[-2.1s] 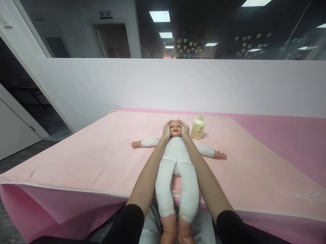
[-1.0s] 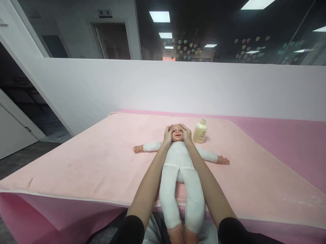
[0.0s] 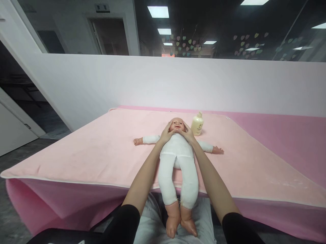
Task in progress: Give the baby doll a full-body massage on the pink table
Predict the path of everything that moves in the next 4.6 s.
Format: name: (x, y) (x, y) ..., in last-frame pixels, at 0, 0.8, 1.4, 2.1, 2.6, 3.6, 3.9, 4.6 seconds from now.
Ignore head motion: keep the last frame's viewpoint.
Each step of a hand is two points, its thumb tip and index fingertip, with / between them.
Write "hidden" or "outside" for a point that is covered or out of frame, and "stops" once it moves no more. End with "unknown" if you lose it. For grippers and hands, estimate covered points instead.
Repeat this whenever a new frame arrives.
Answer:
right hand: (177, 130)/(183, 121) (178, 129)/(182, 120) (179, 129)/(182, 121) (178, 130)/(182, 122) (181, 128)/(182, 122) (201, 112)/(198, 110) (200, 111)/(199, 108) (178, 134)/(175, 128)

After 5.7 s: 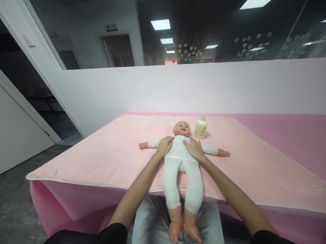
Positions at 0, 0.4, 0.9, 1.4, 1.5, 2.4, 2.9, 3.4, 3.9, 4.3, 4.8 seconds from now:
left hand: (171, 142)/(175, 139) (188, 157)/(192, 160) (180, 143)/(180, 137) (178, 142)/(178, 137) (178, 142)/(178, 137) (177, 142)/(178, 136) (188, 151)/(190, 153) (181, 144)/(182, 137) (172, 140)/(173, 139) (172, 140)/(173, 139) (187, 151)/(190, 151)
right hand: (184, 141)/(188, 137) (192, 139)/(188, 141) (191, 139)/(188, 139) (184, 144)/(181, 144) (180, 150)/(177, 150) (185, 142)/(183, 140) (188, 139)/(185, 139) (184, 147)/(180, 147) (177, 149)/(174, 144) (184, 142)/(182, 139) (193, 140)/(191, 142)

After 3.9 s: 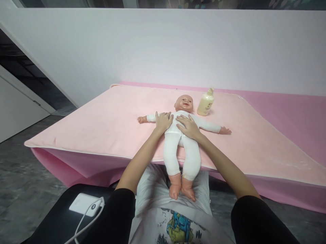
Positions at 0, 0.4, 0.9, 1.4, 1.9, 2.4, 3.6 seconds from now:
left hand: (172, 115)/(173, 115) (172, 115)/(173, 114) (188, 126)/(191, 127) (178, 117)/(181, 113) (169, 115)/(166, 115) (162, 115)/(159, 116) unknown
right hand: (177, 125)/(174, 120) (185, 118)/(183, 115) (194, 116)/(192, 118) (180, 128)/(174, 129) (185, 120)/(187, 114) (204, 119)/(208, 123) (209, 115)/(219, 111)

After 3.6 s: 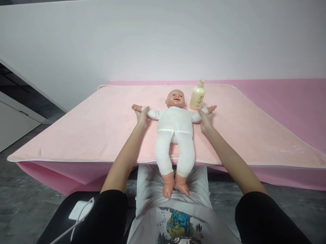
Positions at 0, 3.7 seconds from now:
right hand: (201, 109)/(211, 103) (189, 114)/(190, 107)

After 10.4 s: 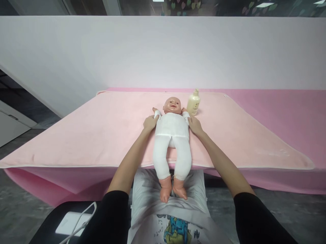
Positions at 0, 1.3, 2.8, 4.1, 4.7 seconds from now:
left hand: (158, 115)/(158, 120) (154, 126)/(149, 125) (158, 120)/(158, 113) unknown
right hand: (189, 117)/(186, 113) (194, 126)/(192, 127) (188, 120)/(187, 119) (188, 124)/(186, 120) (186, 118)/(185, 121)

